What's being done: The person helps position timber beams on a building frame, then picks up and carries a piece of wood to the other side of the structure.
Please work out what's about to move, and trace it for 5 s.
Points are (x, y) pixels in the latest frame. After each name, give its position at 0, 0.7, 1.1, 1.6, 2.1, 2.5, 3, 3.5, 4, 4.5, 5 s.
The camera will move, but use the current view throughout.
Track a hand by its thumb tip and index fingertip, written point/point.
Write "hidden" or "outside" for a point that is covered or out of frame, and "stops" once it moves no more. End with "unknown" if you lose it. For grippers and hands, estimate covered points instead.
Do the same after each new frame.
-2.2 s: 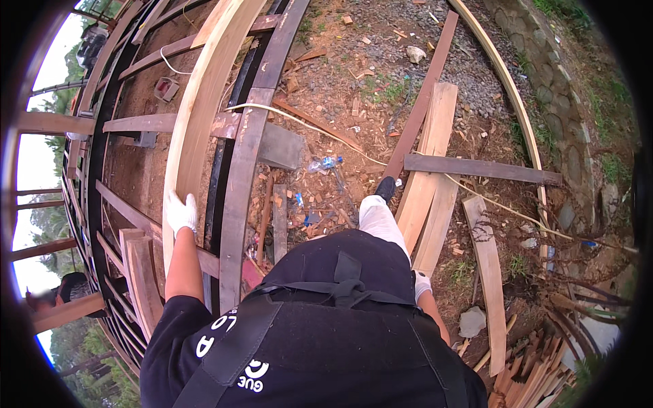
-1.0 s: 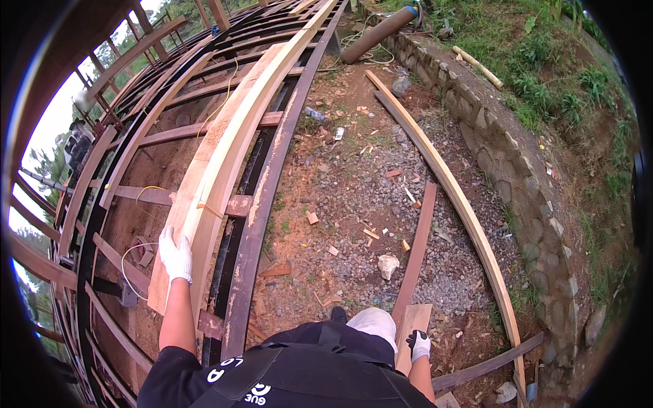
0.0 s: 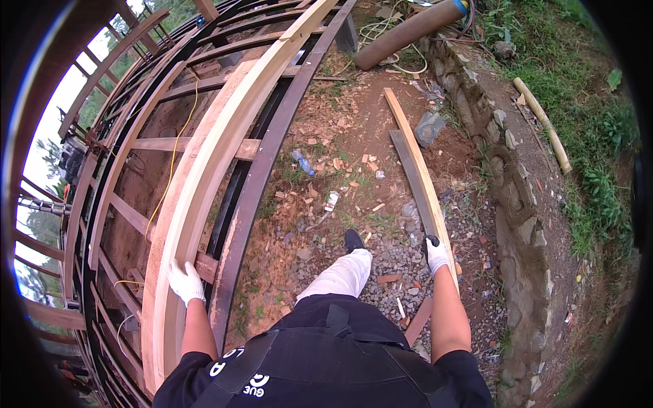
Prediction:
thin orange-brown wooden stick with a pointed end: outside outside outside outside outside outside outside outside outside outside (286, 374)
left hand: (187, 266)/(173, 263) (308, 232)/(305, 238) (358, 300)/(362, 303) (446, 357)/(447, 351) (422, 350)/(423, 345) outside outside outside outside outside outside/(255, 400)
right hand: (423, 243)/(424, 242) (427, 165)/(434, 169) (374, 134)/(378, 136) (317, 258)/(320, 258) (273, 318)/(275, 317) outside (264, 404)/(261, 396) outside outside outside (323, 392)/(324, 377)

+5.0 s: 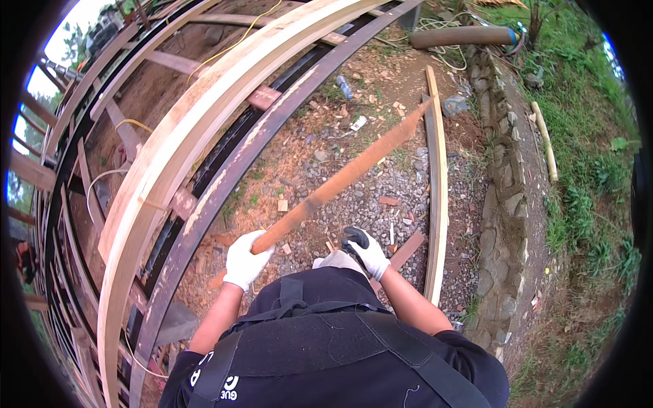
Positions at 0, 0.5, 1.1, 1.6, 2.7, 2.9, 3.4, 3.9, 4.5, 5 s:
thin orange-brown wooden stick with a pointed end: (318, 197) (373, 47) (429, 73) (432, 39) (416, 15) (413, 13) (403, 7) (402, 10) (418, 30) (421, 29)
left hand: (270, 250)/(260, 234) (407, 87)/(401, 82) (442, 74)/(435, 79) (434, 24)/(432, 28) outside (378, 1)/outside (370, 5)/outside (371, 5)/outside (376, 1)/outside (376, 1)/outside
right hand: (342, 240)/(343, 227) (402, 139)/(419, 117) (453, 106)/(453, 109) (461, 74)/(461, 71) (433, 28)/(433, 29) (429, 24)/(430, 26) (420, 15)/(419, 17) (422, 20)/(420, 21) (442, 43)/(441, 45) (441, 39)/(441, 42)

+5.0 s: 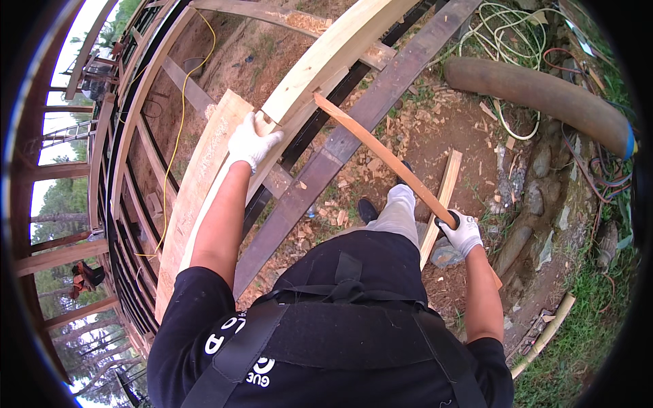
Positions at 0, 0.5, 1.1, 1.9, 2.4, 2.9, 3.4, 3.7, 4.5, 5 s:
thin orange-brown wooden stick with a pointed end: (408, 176) (411, 163) (398, 170) (396, 165) (439, 121) (356, 35) (300, 48) (281, 49) (272, 55) (292, 54)
right hand: (439, 224)/(447, 214) (443, 207)/(450, 203) (426, 201)/(426, 210) (429, 204)/(427, 201) (483, 199)/(487, 187) (385, 60)/(389, 53) (336, 48)/(334, 35) (332, 49)/(333, 37) (324, 52)/(328, 39) (326, 55)/(329, 42)

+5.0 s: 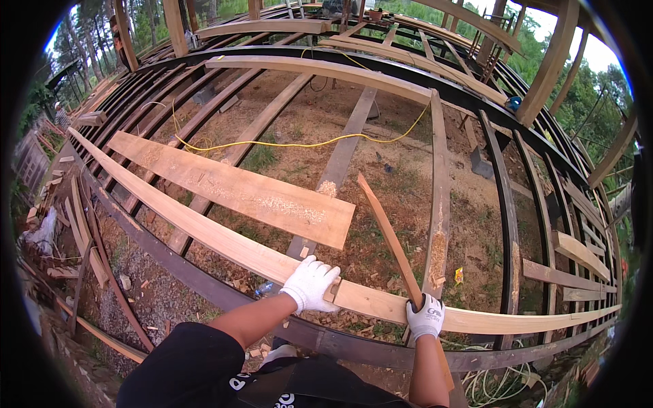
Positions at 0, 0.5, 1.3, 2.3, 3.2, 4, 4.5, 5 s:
thin orange-brown wooden stick with a pointed end: (406, 270) (404, 253) (404, 254) (406, 253) (405, 255) (405, 253) stops

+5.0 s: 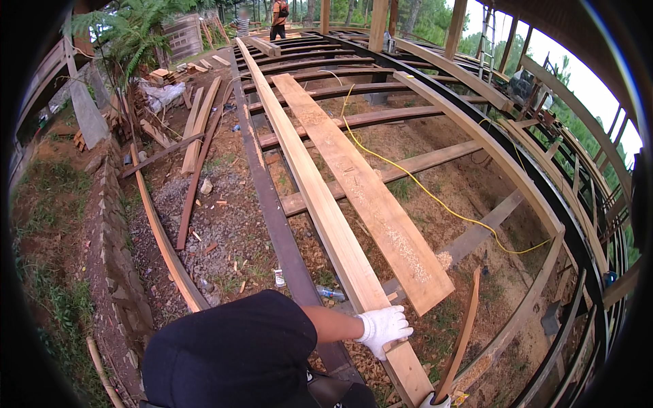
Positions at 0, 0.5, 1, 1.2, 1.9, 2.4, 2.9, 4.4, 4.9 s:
thin orange-brown wooden stick with a pointed end: (462, 345) (462, 345) (452, 359) (450, 365) (438, 387) (434, 390) (434, 388) (376, 407) outside
left hand: (382, 357)/(407, 331) (381, 356)/(407, 330) (381, 356)/(408, 328) (383, 358)/(410, 330) (380, 354)/(408, 329) (379, 342)/(410, 320) (383, 350)/(408, 330) stops
right hand: (433, 391)/(443, 396) (432, 391)/(445, 394) (430, 393)/(441, 395) (429, 394)/(440, 397) (429, 387)/(438, 391) (430, 383)/(440, 386) (429, 382)/(440, 385) outside outside

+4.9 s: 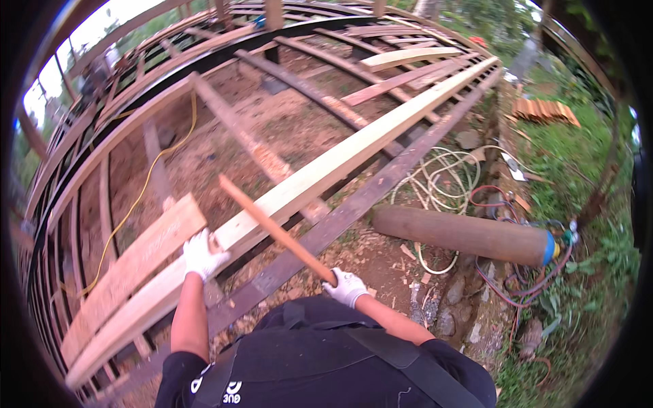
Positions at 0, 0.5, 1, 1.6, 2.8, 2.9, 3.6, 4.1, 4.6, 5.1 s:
thin orange-brown wooden stick with a pointed end: (298, 249) (300, 244) (278, 270) (282, 320) (259, 309) (256, 313) (232, 289) (236, 285) (235, 287) (240, 281)
left hand: (225, 257)/(204, 233) (209, 290)/(184, 275) (243, 324)/(222, 311) (239, 335)/(226, 318) (270, 368)/(270, 369) (273, 365)/(272, 365) (315, 383)/(320, 384) (304, 381)/(307, 382) (310, 384)/(313, 384) (308, 379)/(311, 380)
right hand: (322, 283)/(331, 276) (334, 281)/(337, 271) (314, 298)/(316, 281) (297, 333)/(300, 313) (305, 306)/(297, 293) (307, 303)/(299, 293) (267, 275)/(255, 264) (273, 270)/(259, 254) stops

